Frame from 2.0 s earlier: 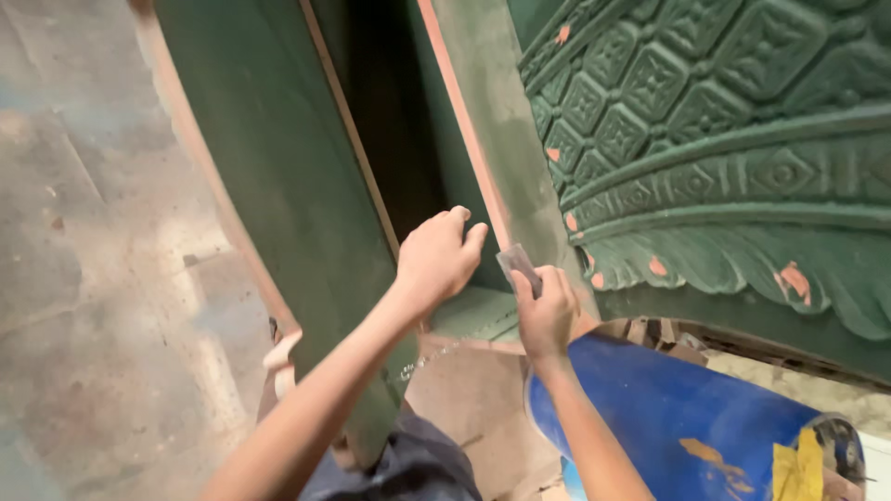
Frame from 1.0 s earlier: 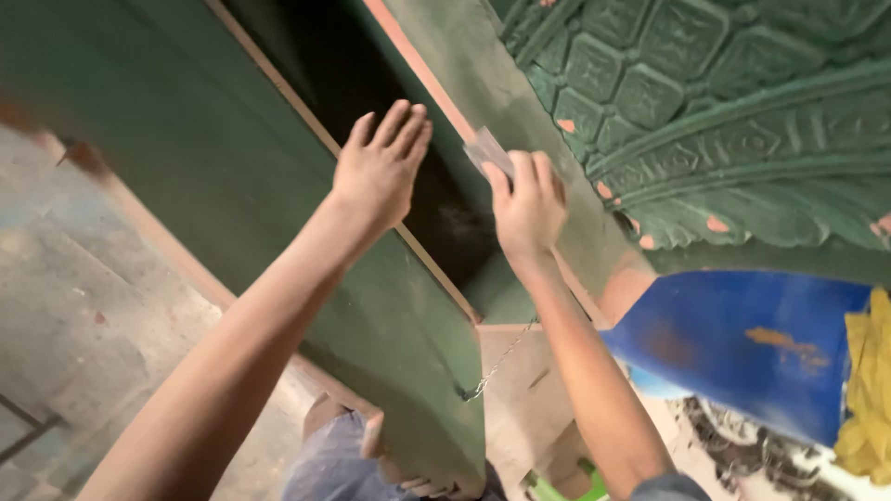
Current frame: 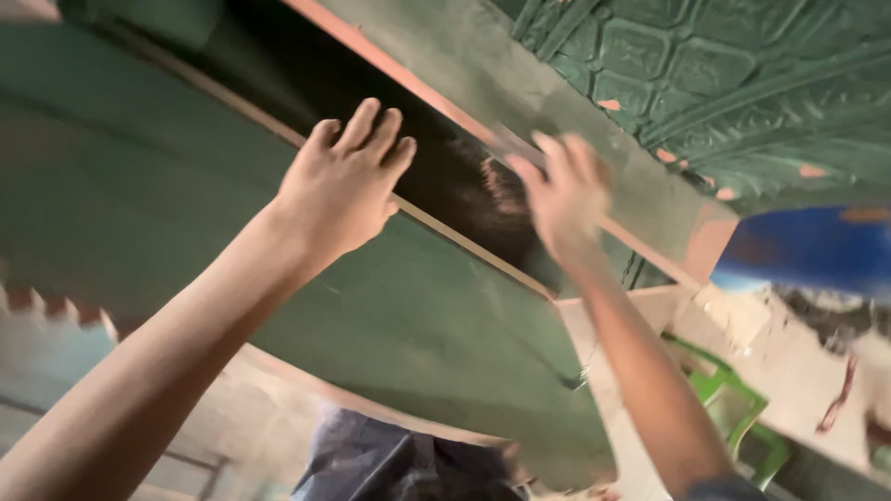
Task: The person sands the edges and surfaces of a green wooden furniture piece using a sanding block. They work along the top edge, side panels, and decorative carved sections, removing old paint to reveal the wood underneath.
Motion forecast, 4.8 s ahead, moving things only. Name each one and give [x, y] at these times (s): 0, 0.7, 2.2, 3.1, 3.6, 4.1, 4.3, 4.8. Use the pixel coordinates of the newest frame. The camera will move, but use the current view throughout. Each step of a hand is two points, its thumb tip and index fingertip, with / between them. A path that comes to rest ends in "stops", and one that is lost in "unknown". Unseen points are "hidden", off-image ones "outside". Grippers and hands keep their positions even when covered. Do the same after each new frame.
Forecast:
small gray sanding block: [517, 147] [509, 146] [439, 96] [480, 129] [481, 134] [390, 58] outside outside
left hand: [389, 201]/[402, 137] [354, 195]/[371, 124] [290, 8]/outside [287, 10]/outside [283, 14]/outside [275, 7]/outside outside outside
right hand: [519, 165]/[541, 141] [507, 157]/[535, 136] [430, 99]/[469, 59] [471, 135]/[502, 100] [470, 139]/[508, 105] [381, 74]/[410, 32] [324, 7]/outside outside

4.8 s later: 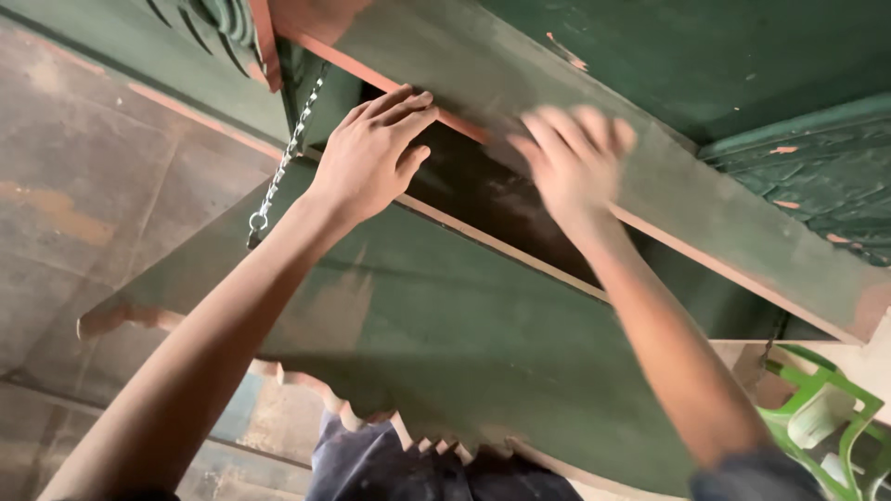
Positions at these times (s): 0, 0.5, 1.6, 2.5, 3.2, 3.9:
small gray sanding block: [510, 147] [497, 119] [519, 168] [518, 167] [573, 193] [536, 155]
left hand: [423, 152]/[432, 109] [453, 177]/[486, 123] [429, 252]/[425, 207] [469, 271]/[469, 208] [441, 167]/[462, 94] [441, 172]/[466, 99]
right hand: [518, 137]/[532, 120] [509, 155]/[507, 121] [544, 179]/[508, 156] [548, 197]/[514, 167] [595, 232]/[574, 195] [585, 194]/[543, 156]

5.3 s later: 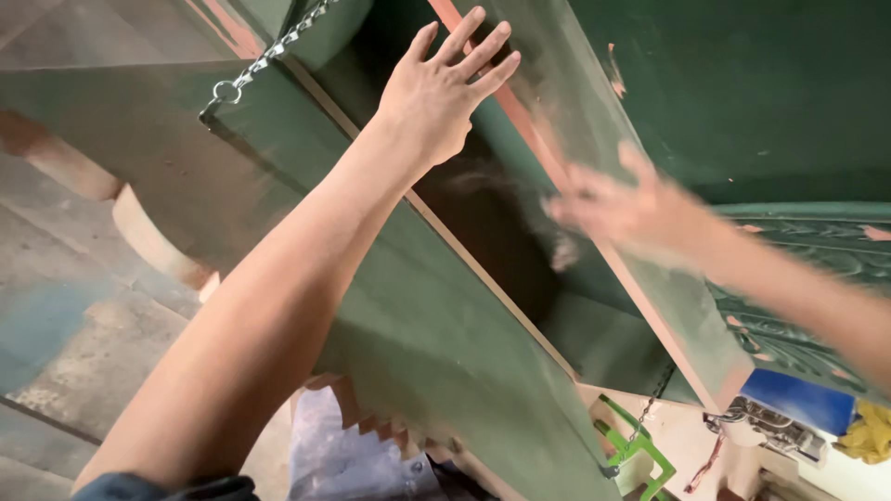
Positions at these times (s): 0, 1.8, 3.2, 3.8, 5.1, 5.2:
small gray sanding block: [557, 209] [547, 194] outside outside outside outside
green carved drop-down door panel: [258, 17] [258, 17] [258, 17] [258, 17] outside outside
left hand: [453, 115]/[517, 56] [433, 90]/[485, 13] [374, 27]/outside outside outside outside
right hand: [585, 219]/[547, 205] [586, 195]/[554, 194] outside outside outside outside

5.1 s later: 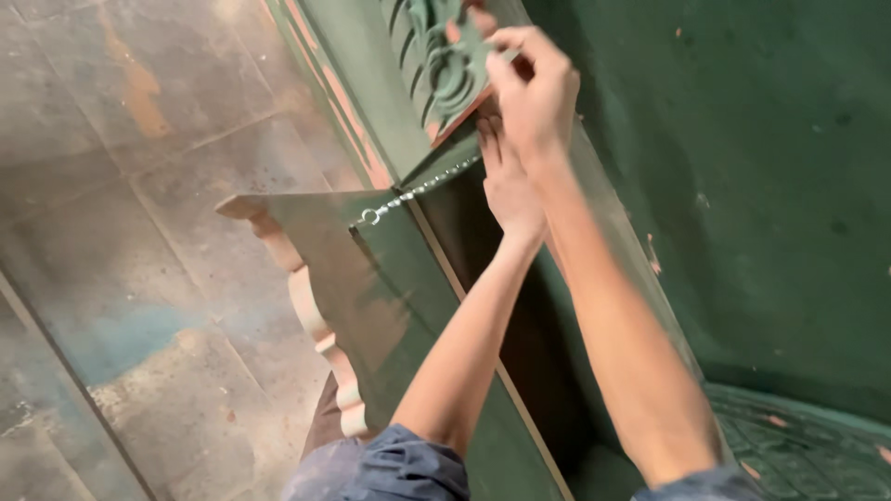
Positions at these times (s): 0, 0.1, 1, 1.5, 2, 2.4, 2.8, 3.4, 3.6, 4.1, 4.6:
small gray sanding block: [487, 110] [485, 110] [467, 108] [485, 94] [482, 98] [467, 91] [464, 84] [476, 106] [498, 124] [493, 132] [485, 112]
green carved drop-down door panel: [390, 70] [359, 73] [275, 68] stops
left hand: [529, 151]/[491, 123] [528, 153]/[493, 122] [499, 124]/[470, 99] [522, 131]/[487, 96] [520, 114]/[471, 90] [509, 101]/[460, 78] [512, 103]/[461, 75] [530, 140]/[475, 100] [548, 152]/[489, 103] [531, 160]/[490, 125] [511, 128]/[471, 94]
right hand: [490, 53]/[490, 42] [432, 89]/[426, 71] [611, 223]/[613, 208] [593, 234]/[606, 215] [592, 236]/[608, 215] [592, 241]/[610, 221] [591, 235]/[611, 215] [574, 199]/[574, 165] [576, 187]/[577, 152] [574, 185]/[576, 154] [574, 179]/[576, 149]

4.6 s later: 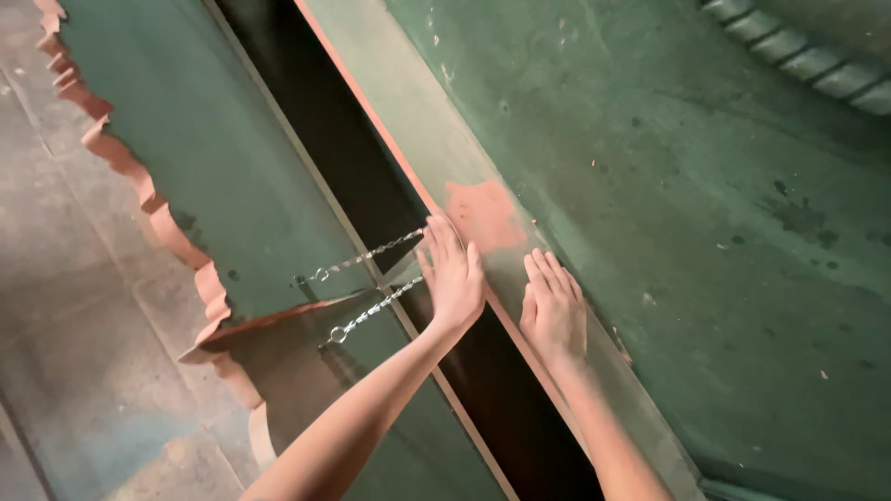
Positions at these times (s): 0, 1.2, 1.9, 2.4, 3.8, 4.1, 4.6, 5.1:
small gray sanding block: [443, 227] [452, 255] [456, 237] [484, 298] hidden [441, 191] [456, 225] [472, 260]
left hand: [468, 239]/[430, 212] [497, 272]/[451, 247] [495, 269]/[454, 237] [512, 302]/[473, 262] [529, 329]/[494, 297] [475, 229]/[448, 200] [469, 227]/[442, 199] [513, 286]/[478, 254]
right hand: [531, 283]/[529, 255] [527, 292]/[531, 265] [532, 289]/[533, 264] [543, 281]/[540, 262] [570, 274]/[557, 262] [578, 281]/[560, 270] [578, 280]/[557, 272] [596, 326]/[573, 313]

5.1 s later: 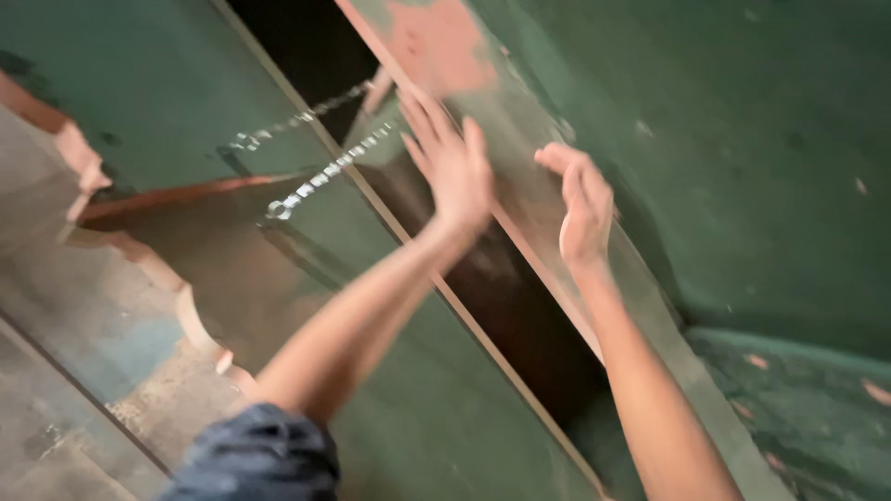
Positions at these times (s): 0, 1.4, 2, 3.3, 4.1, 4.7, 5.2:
small gray sanding block: [425, 106] [437, 100] [457, 138] [417, 99] [594, 314] [651, 387] [673, 432]
left hand: [478, 134]/[432, 97] [482, 145]/[440, 102] [467, 188]/[463, 139] [452, 179]/[467, 144] [554, 331]/[588, 328] [614, 386]/[648, 383] [635, 432]/[670, 439]
right hand: [575, 168]/[549, 158] [660, 258]/[628, 238] [653, 257]/[624, 235] [662, 258]/[630, 241] [678, 258]/[638, 242] [763, 470]/[733, 446] [814, 500]/[786, 480]

